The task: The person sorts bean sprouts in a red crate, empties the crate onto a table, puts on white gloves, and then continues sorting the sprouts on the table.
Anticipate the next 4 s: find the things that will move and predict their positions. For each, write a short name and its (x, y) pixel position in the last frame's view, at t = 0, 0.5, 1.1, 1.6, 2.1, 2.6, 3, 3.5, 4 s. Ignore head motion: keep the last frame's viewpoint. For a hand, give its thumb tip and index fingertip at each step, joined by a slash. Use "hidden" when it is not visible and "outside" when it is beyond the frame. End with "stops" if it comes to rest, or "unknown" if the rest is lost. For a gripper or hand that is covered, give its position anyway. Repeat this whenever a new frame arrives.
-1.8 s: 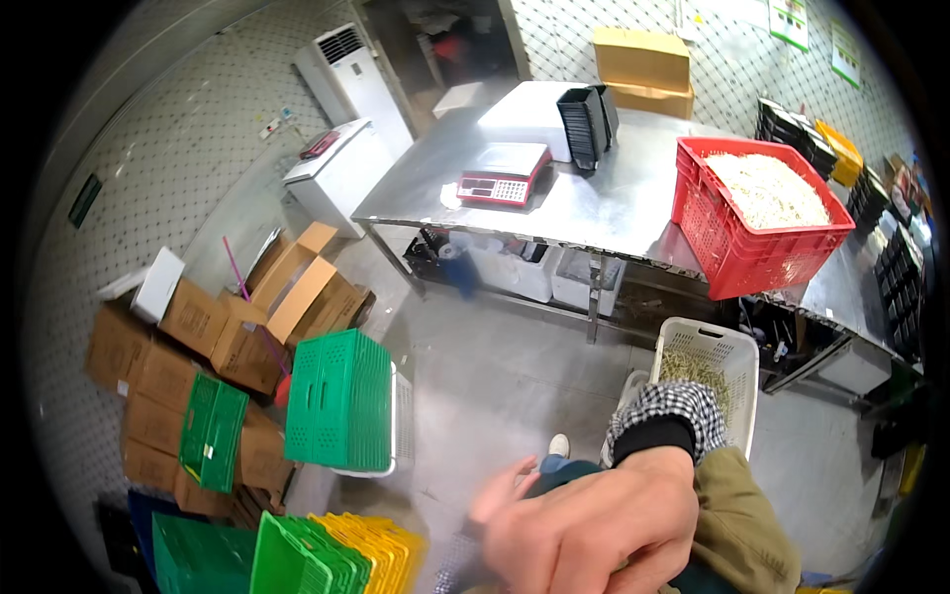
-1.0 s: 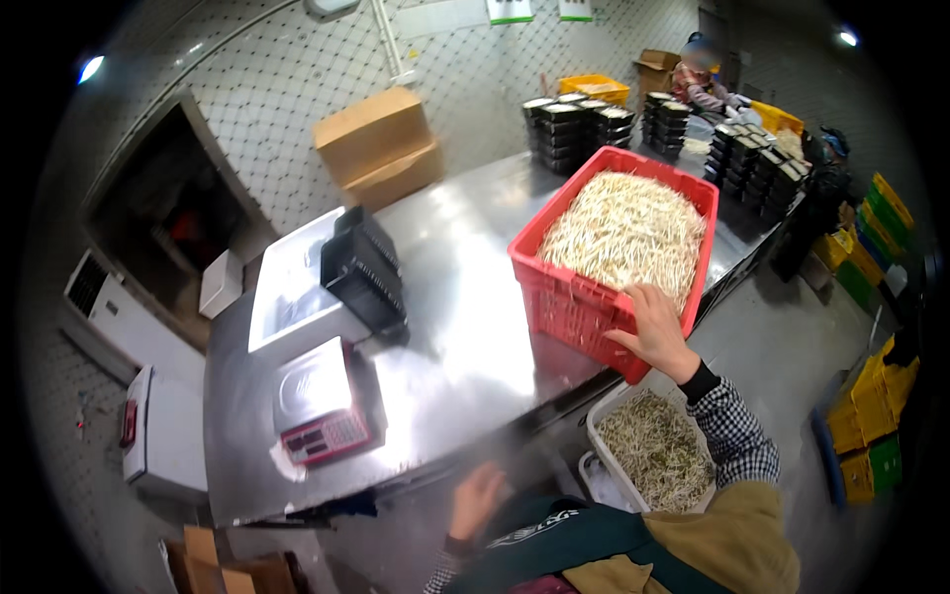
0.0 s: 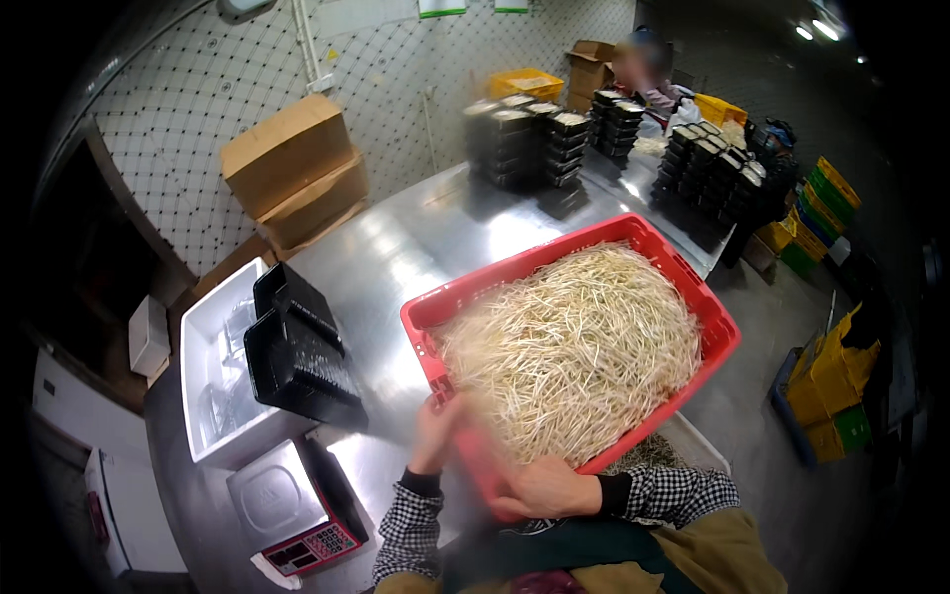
red plastic crate: (572, 361) (519, 405) stops
pile of bean sprouts: (572, 356) (510, 410) stops
small clump of bean sprouts: hidden hidden (463, 362) (549, 332) (717, 469) hidden hidden hidden hidden
small clump of bean sprouts: hidden hidden hidden hidden hidden hidden (445, 366) (663, 324) hidden
left hand: (462, 397)/(462, 391) (412, 479)/(376, 439) (459, 493)/(439, 454) (463, 494)/(447, 456) (469, 504)/(461, 466) (458, 493)/(447, 458) (464, 493)/(454, 457) (467, 499)/(459, 466) (465, 499)/(461, 469)
right hand: (499, 504)/(512, 477) (478, 395)/(480, 338) (479, 385)/(459, 357) (563, 328)/(549, 323) (758, 446)/(758, 422) (467, 382)/(440, 357) (462, 376)/(441, 366) (671, 334)/(654, 315) (669, 374)/(668, 366)

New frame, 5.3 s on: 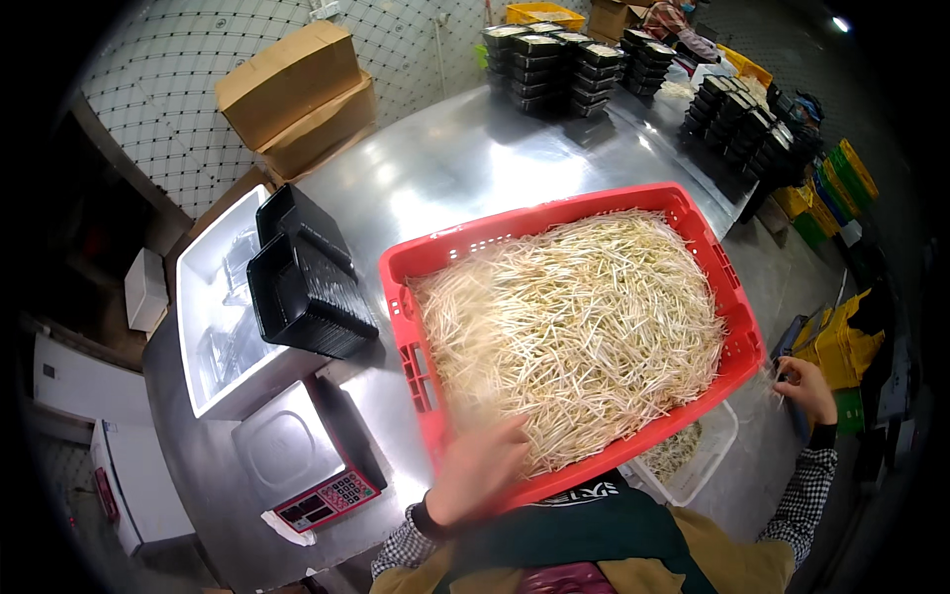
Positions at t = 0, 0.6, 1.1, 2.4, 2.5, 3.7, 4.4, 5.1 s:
left hand: (522, 448)/(523, 417) (518, 441)/(516, 410) (519, 442)/(518, 410) (432, 437)/(424, 414) (458, 424)/(449, 393) (514, 441)/(518, 404) (515, 468)/(530, 446) (528, 469)/(532, 455)
right hand: (783, 381)/(781, 370) (505, 337)/(505, 328) (482, 314)/(483, 305) (577, 337)/(570, 331) (588, 307)/(581, 300) (766, 343)/(764, 347) (614, 382)/(602, 382) (505, 392)/(483, 383)

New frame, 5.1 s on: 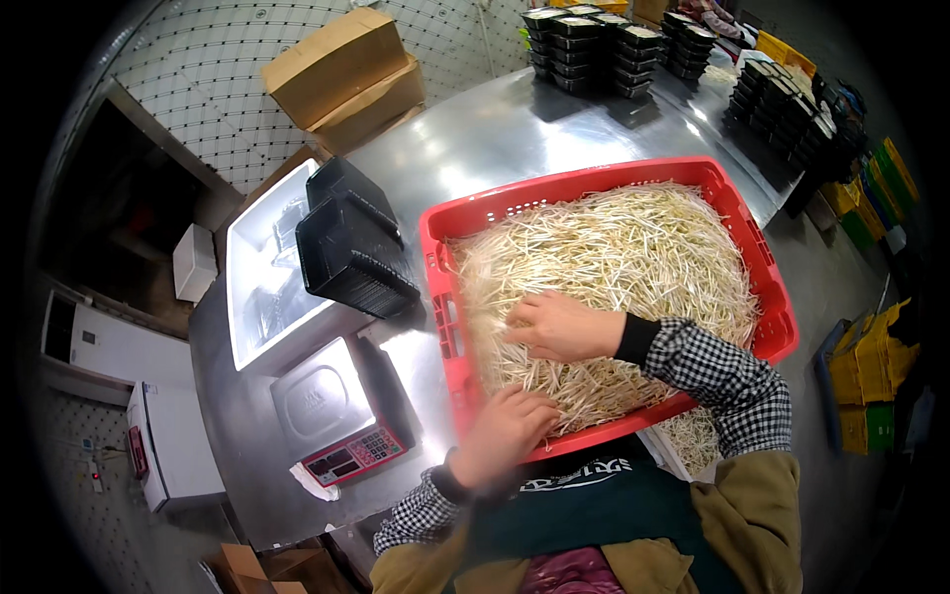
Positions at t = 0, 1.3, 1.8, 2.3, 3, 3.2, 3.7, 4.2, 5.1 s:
left hand: (548, 429)/(553, 414) (544, 407)/(545, 379) (542, 409)/(544, 382) (541, 395)/(554, 336) (522, 369)/(541, 340) (540, 365)/(560, 340) (585, 367)/(615, 334) (667, 386)/(692, 372) (665, 372)/(693, 348)
right hand: (533, 351)/(512, 341) (588, 232)/(574, 222) (646, 240)/(638, 243) (800, 307)/(800, 305) (786, 325)/(786, 321) (741, 351)/(741, 345) (824, 372)/(826, 369) (726, 348)/(729, 348) (719, 347)/(711, 315)

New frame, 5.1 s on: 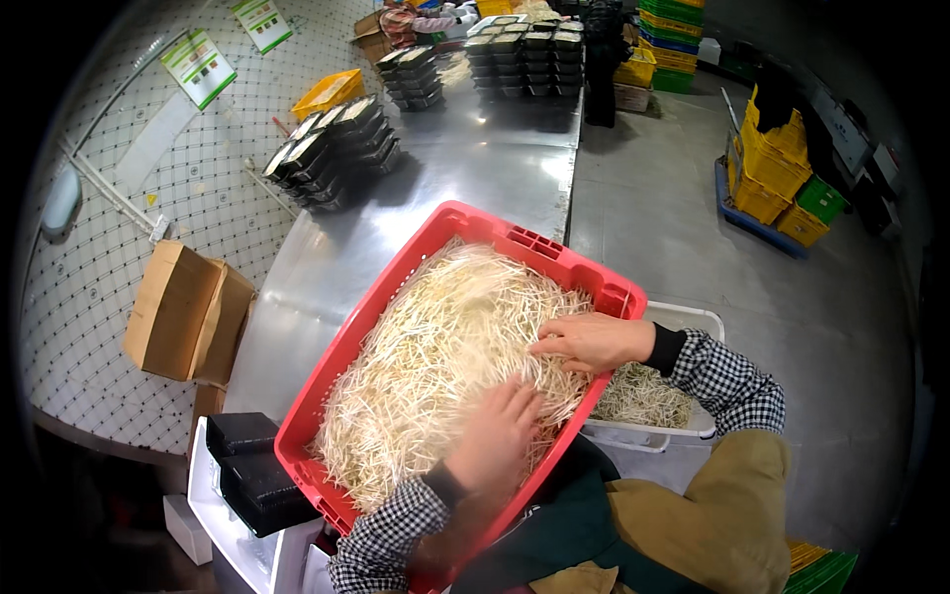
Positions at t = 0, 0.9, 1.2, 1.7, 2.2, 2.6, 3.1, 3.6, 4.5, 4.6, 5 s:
red plastic crate: (457, 386) (457, 386) (460, 397) (466, 395) (458, 389) (449, 375) (439, 373) (388, 380) (399, 402) stops
pile of bean sprouts: (448, 371) (448, 371) (460, 397) (466, 395) (458, 389) (449, 379) (439, 373) (382, 384) (399, 402) (395, 405) (400, 397)
left hand: (530, 430)/(539, 392) (363, 489)/(333, 462) (360, 511)/(359, 503) (369, 511)/(362, 501) (373, 515)/(367, 505) (334, 490)/(302, 492) (409, 493)/(350, 505) (240, 422)/(210, 411) (257, 505)/(236, 479) (247, 498)/(226, 474) (320, 557)/(272, 548)
right hand: (565, 369)/(535, 350) (507, 330)/(487, 326) (537, 265)/(528, 237) (528, 252)/(531, 235) (512, 251)/(511, 235) (543, 256)/(539, 235) (619, 283)/(617, 276) (613, 558)/(577, 539) (539, 481)/(511, 437) (541, 512)/(508, 469) (410, 199)/(392, 167)

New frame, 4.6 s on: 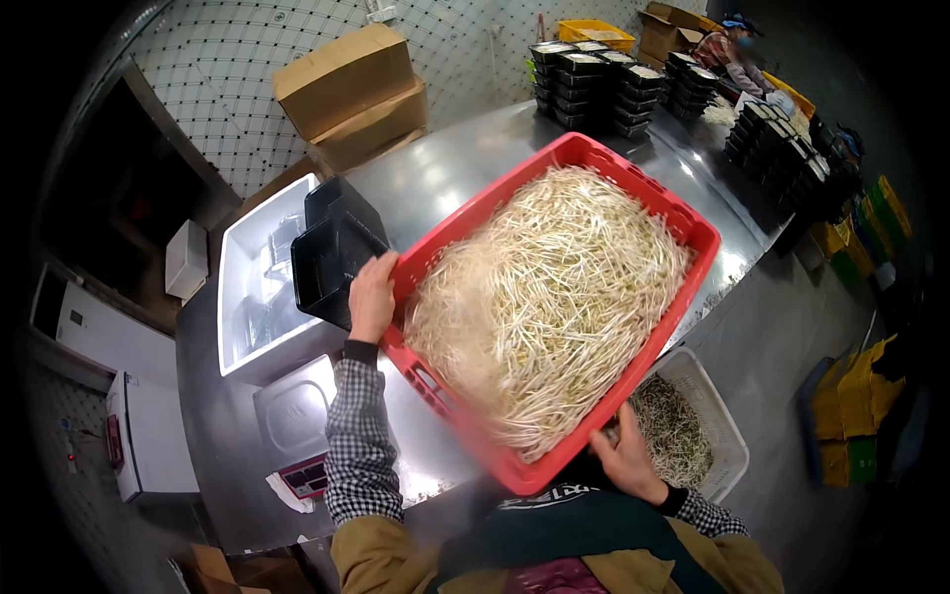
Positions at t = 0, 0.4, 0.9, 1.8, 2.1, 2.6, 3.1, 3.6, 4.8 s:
red plastic crate: (549, 312) (560, 304) (558, 300) (543, 289) (541, 287) (542, 270) (541, 255) (519, 211) (501, 216)
pile of bean sprouts: (546, 312) (559, 306) (557, 304) (541, 286) (541, 287) (539, 269) (539, 264) (537, 280) (529, 337)
left hand: (393, 283)/(392, 255) (428, 363)/(396, 333) (427, 364)/(417, 355) (420, 309)/(392, 316) (413, 316)/(385, 328) (408, 334)/(385, 339) (400, 325)/(383, 332) (400, 335)/(381, 344) (499, 403)/(495, 375)
right hand: (604, 430)/(607, 397) (672, 236)/(677, 212) (667, 224)/(671, 208) (661, 198)/(669, 183) (658, 203)/(670, 190) (664, 213)/(671, 208) (673, 214)/(679, 209) (651, 221)/(658, 212) (635, 319)/(616, 306)

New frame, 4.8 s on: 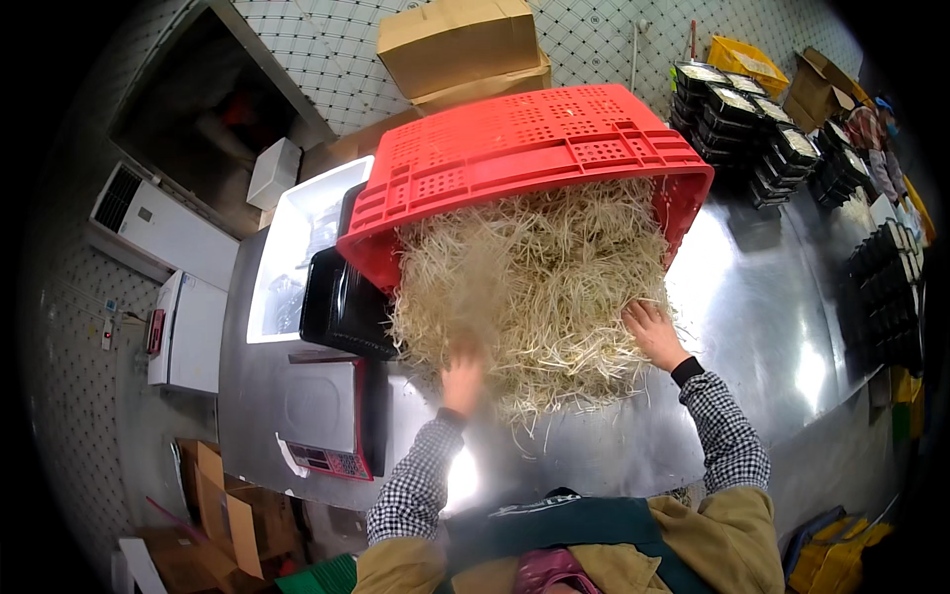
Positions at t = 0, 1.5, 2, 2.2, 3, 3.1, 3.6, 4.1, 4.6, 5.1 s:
white glove: (289, 457) (289, 457) (289, 457) (289, 457) (334, 554) (343, 562) outside outside (383, 593) (333, 570)
white glove: hidden hidden hidden hidden hidden hidden hidden (428, 444) (411, 466) (314, 545)
left hand: (475, 372)/(479, 342) (396, 563)/(403, 558) (414, 593)/(407, 589) (376, 560)/(370, 556) (363, 552)/(364, 545) (366, 560)/(371, 551) outside outside outside (354, 576)/(352, 567)
right hand: (646, 334)/(627, 312) (494, 525)/(501, 511) (361, 522)/(354, 515) (329, 476)/(324, 470) (344, 570)/(345, 569) (358, 572)/(356, 568) (407, 448)/(416, 440) (419, 448)/(425, 441) (410, 472)/(411, 465) (313, 527)/(312, 524)

